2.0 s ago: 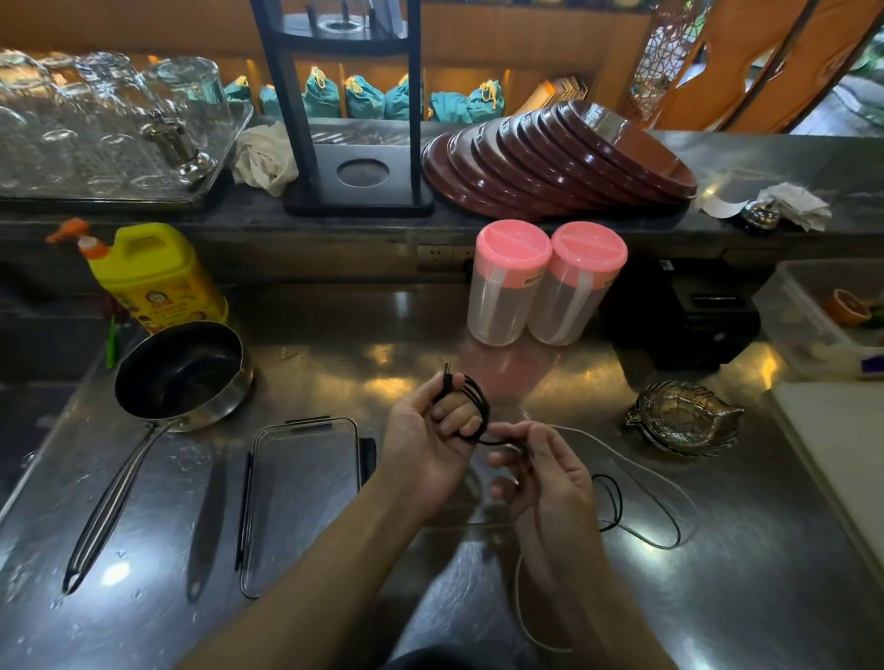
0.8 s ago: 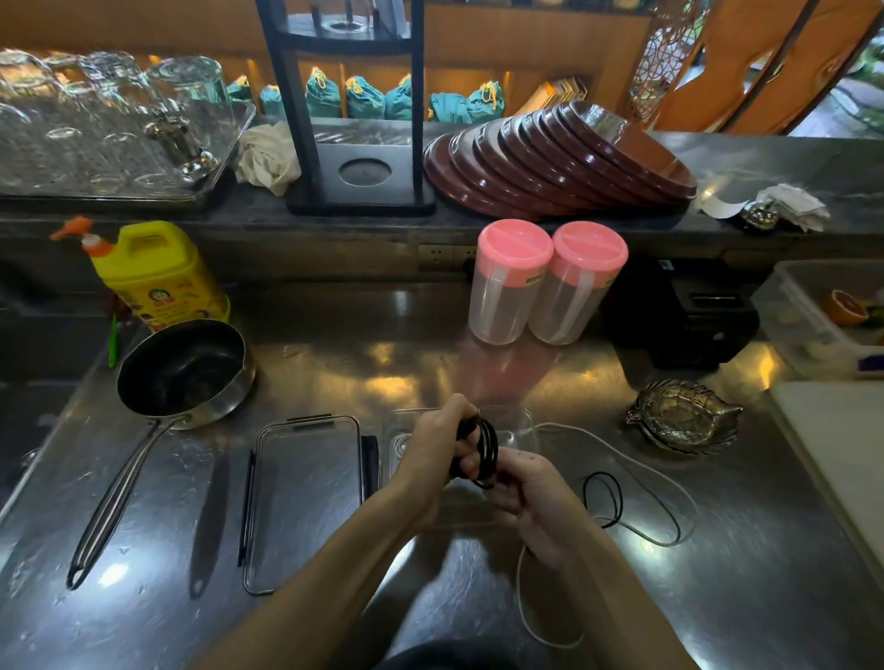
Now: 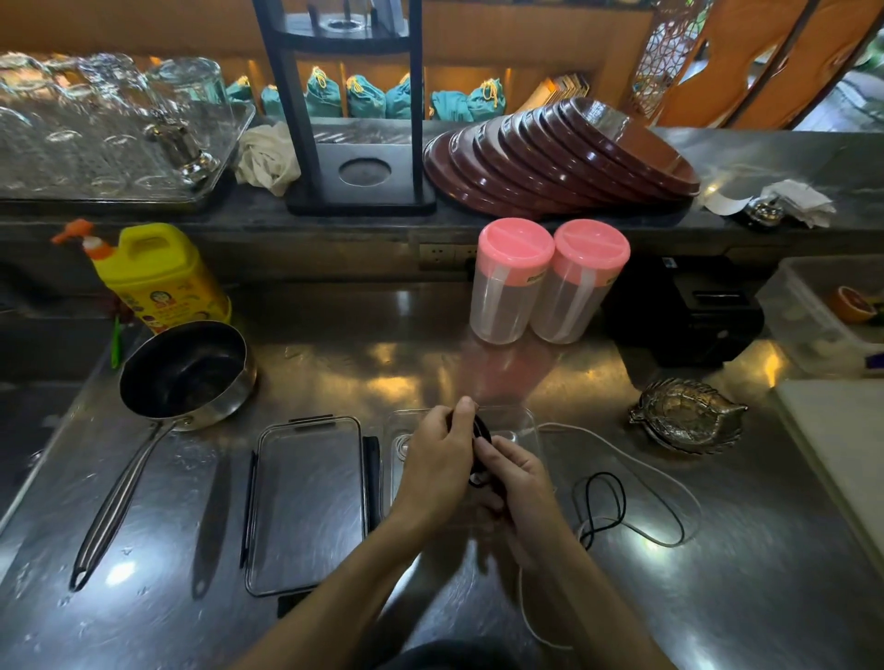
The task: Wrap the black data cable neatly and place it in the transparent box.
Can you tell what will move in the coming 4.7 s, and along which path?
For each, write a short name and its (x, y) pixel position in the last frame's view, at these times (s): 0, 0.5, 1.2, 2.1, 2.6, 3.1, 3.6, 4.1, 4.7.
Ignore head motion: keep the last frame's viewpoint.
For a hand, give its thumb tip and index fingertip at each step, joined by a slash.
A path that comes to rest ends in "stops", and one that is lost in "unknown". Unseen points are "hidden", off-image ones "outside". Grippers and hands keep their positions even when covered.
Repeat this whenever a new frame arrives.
black data cable: (478, 449) (478, 457) (475, 450) (472, 451) (471, 460) (469, 462) (469, 460) (468, 460) (470, 467)
left hand: (467, 396)/(476, 435) (471, 399)/(471, 434) (459, 401)/(471, 433) (472, 391)/(466, 429) (472, 404)/(473, 451) (466, 406)/(467, 445) (463, 402)/(460, 441) (456, 412)/(458, 449) (453, 425)/(456, 459)
right hand: (474, 438)/(460, 449) (470, 459)/(454, 459) (510, 423)/(500, 423) (466, 448)/(452, 449) (469, 468)/(470, 447) (470, 449)/(482, 434) (468, 470)/(454, 454) (460, 468)/(454, 449) (479, 450)/(482, 446)

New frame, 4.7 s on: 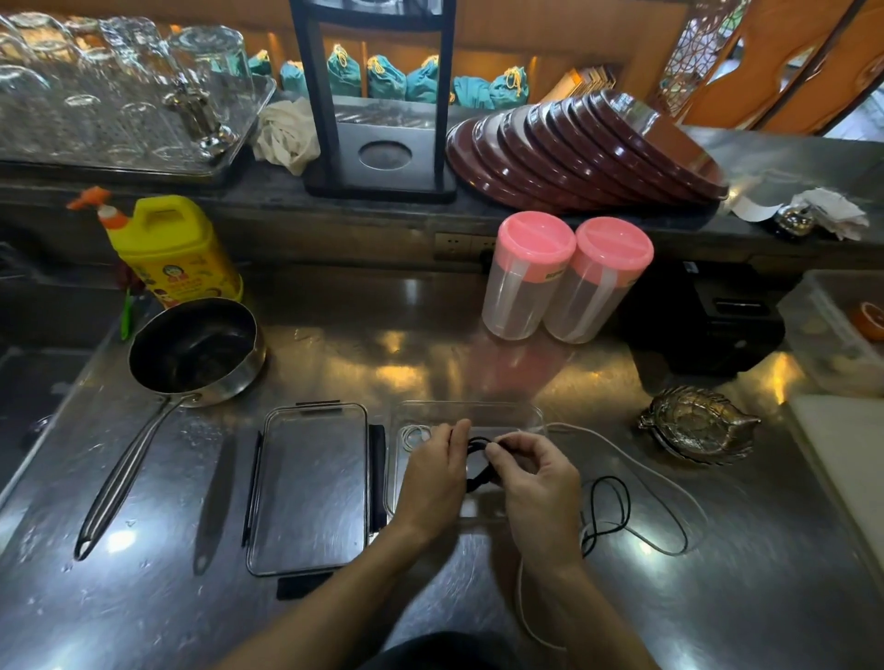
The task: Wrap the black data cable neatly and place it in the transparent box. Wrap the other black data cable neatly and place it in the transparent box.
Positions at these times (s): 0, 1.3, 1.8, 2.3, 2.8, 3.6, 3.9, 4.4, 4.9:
black data cable: (479, 463) (469, 457) (478, 445) stops
black data cable: (608, 506) (608, 506) (608, 506) (608, 506) (606, 522) (650, 522) (775, 503) (743, 480) (547, 537)
white data cable: (652, 544) (652, 544) (652, 544) (587, 511) (679, 561) stops
left hand: (465, 419)/(466, 453) (458, 458)/(456, 454) (452, 455)/(464, 465) (514, 438)/(518, 445) (581, 570)/(585, 569) (546, 587)/(547, 598) (555, 575)/(559, 584) (601, 473)/(606, 496) (502, 368)/(541, 376)
right hand: (490, 446)/(493, 442) (485, 447)/(481, 444) (502, 449)/(490, 449) (607, 419)/(604, 414) (598, 600)/(592, 586) (795, 531)/(786, 515) outside (774, 376)/(742, 410) (511, 401)/(519, 444)

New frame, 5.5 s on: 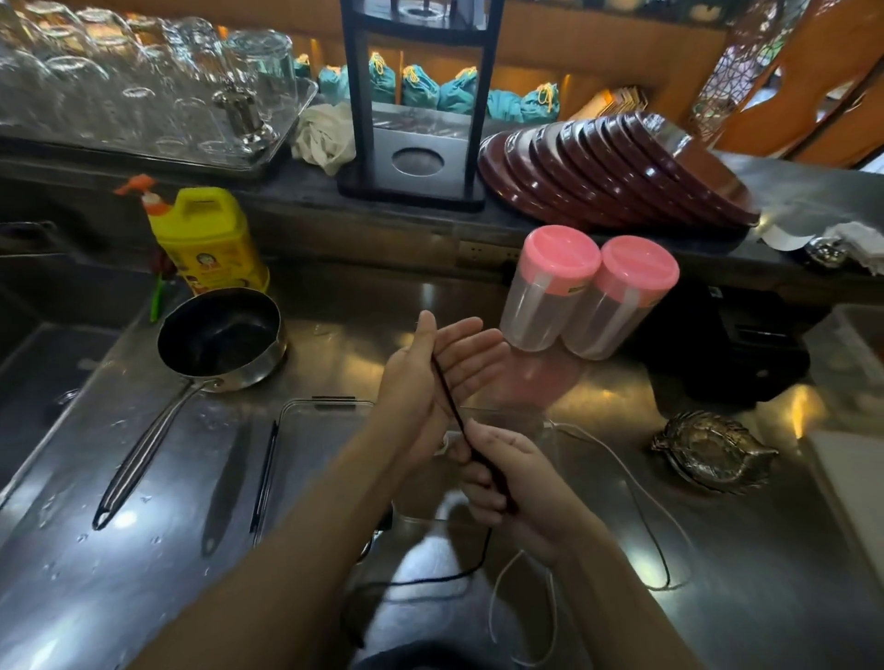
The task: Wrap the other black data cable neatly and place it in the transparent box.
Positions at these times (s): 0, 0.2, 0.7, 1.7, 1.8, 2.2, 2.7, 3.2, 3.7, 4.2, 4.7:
black data cable: (490, 518) (455, 409) (397, 406) (482, 413) (494, 410) (501, 478) (515, 463) (473, 384) (485, 419) (479, 395) (496, 408)
left hand: (426, 315)/(481, 331) (389, 289)/(445, 292) (205, 310)/(249, 292) (487, 329)/(526, 350) (483, 328)/(515, 356) (480, 335)/(505, 348) (471, 334)/(487, 358) (468, 350)/(498, 371) (497, 367)/(522, 396) (477, 355)/(502, 376) (494, 357)/(514, 383)
right hand: (462, 422)/(461, 458) (478, 448)/(487, 469) (557, 462)/(555, 478) (464, 434)/(458, 449) (483, 422)/(475, 438) (483, 429)/(461, 437) (495, 417)/(521, 451) (485, 375)/(476, 402) (512, 412)/(524, 441) (481, 413)/(474, 439) (537, 426)/(532, 426)

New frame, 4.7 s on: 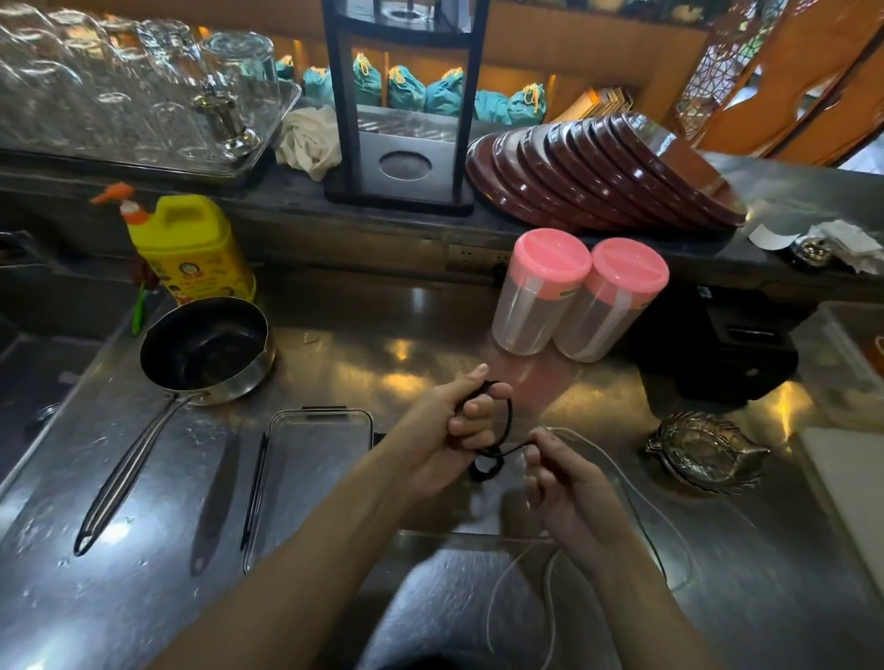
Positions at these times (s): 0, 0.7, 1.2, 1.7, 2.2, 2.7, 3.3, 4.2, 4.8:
black data cable: (490, 421) (508, 448) (506, 448) (494, 451) (507, 457) (500, 454) (481, 468) (489, 481) (475, 484)
left hand: (487, 368)/(508, 395) (507, 400)/(524, 428) (499, 396)/(510, 421) (490, 404)/(501, 428) (503, 413)/(514, 446) (503, 408)/(503, 433) (484, 419)/(479, 450) (493, 449)/(488, 470) (471, 468)/(501, 460)
right hand: (533, 437)/(527, 436) (514, 436)/(493, 430) (515, 454)/(497, 448) (502, 431)/(500, 428) (548, 425)/(542, 425) (511, 440)/(493, 452) (490, 466)/(477, 459) (489, 453)/(496, 458) (485, 476)/(491, 462)

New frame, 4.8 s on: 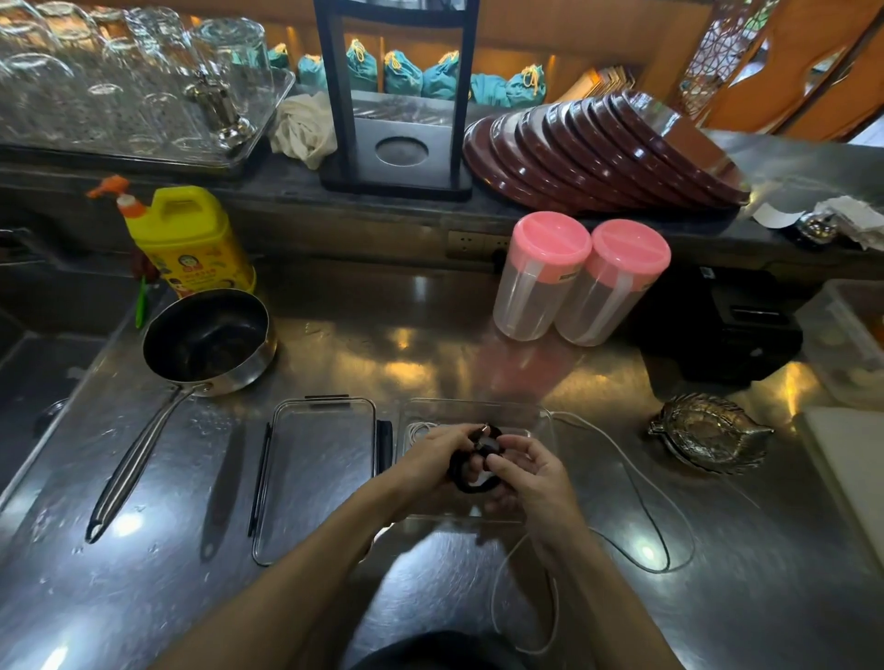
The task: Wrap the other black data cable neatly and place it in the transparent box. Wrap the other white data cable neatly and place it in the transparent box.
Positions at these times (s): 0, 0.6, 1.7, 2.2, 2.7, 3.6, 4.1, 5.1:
black data cable: (477, 467) (480, 466) (476, 478) (474, 480) (469, 470) (429, 479) (416, 480) (421, 487)
white data cable: (628, 555) (628, 555) (628, 555) (628, 555) (628, 555) (628, 555) (628, 555) (596, 538)
left hand: (472, 451)/(502, 443) (475, 445)/(484, 448) (476, 478)/(477, 448) (488, 451)/(478, 445) (475, 465)/(476, 442) (393, 440)/(391, 426) (395, 473)/(393, 465) (595, 577)/(593, 547)
right hand: (487, 460)/(493, 446) (496, 451)/(493, 447) (490, 465)/(488, 467) (484, 466)/(487, 469) (493, 468)/(484, 456) (444, 470)/(444, 469) (431, 474)/(431, 482) (637, 570)/(654, 518)

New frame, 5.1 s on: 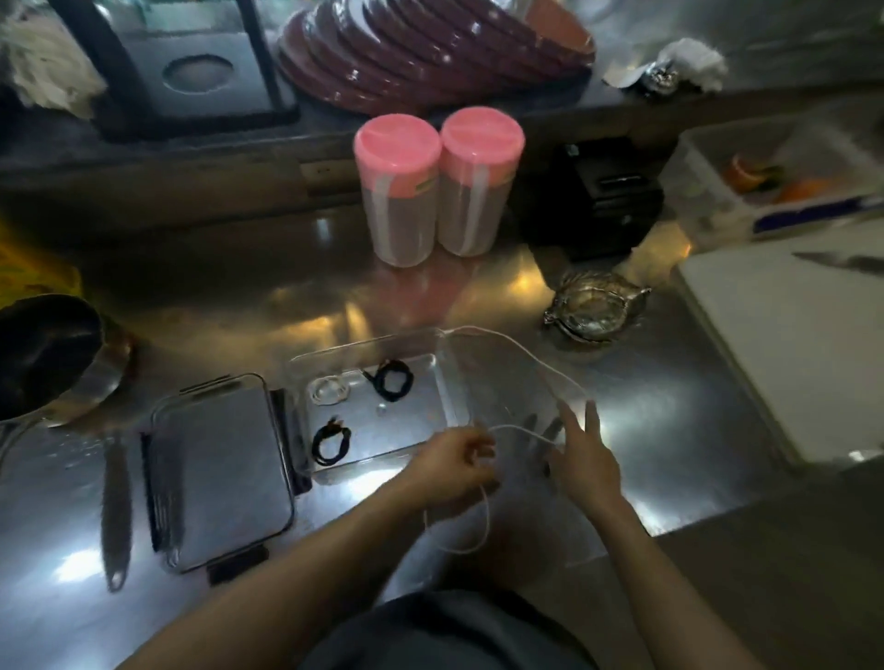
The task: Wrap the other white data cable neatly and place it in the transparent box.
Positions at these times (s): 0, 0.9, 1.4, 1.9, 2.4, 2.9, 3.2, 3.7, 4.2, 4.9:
white data cable: (525, 431) (530, 470) (514, 513) (532, 454) (350, 411) (391, 379) (359, 384) (366, 395) (363, 369) (409, 417)
left hand: (502, 471)/(499, 445) (500, 465)/(498, 481) (408, 365)/(405, 370) (315, 351)/(346, 361) (243, 313)/(282, 325) (321, 386)/(358, 410) (296, 349)/(339, 366) (300, 335)/(338, 335) (311, 331)/(338, 338) (353, 357)/(379, 371)
right hand: (548, 450)/(556, 400) (567, 460)/(573, 478) (426, 414)/(414, 438) (311, 415)/(317, 435) (303, 428)/(330, 469) (333, 376)/(341, 405) (315, 426)/(311, 455) (346, 414)/(361, 435) (311, 398)/(303, 396) (340, 388)/(328, 391)

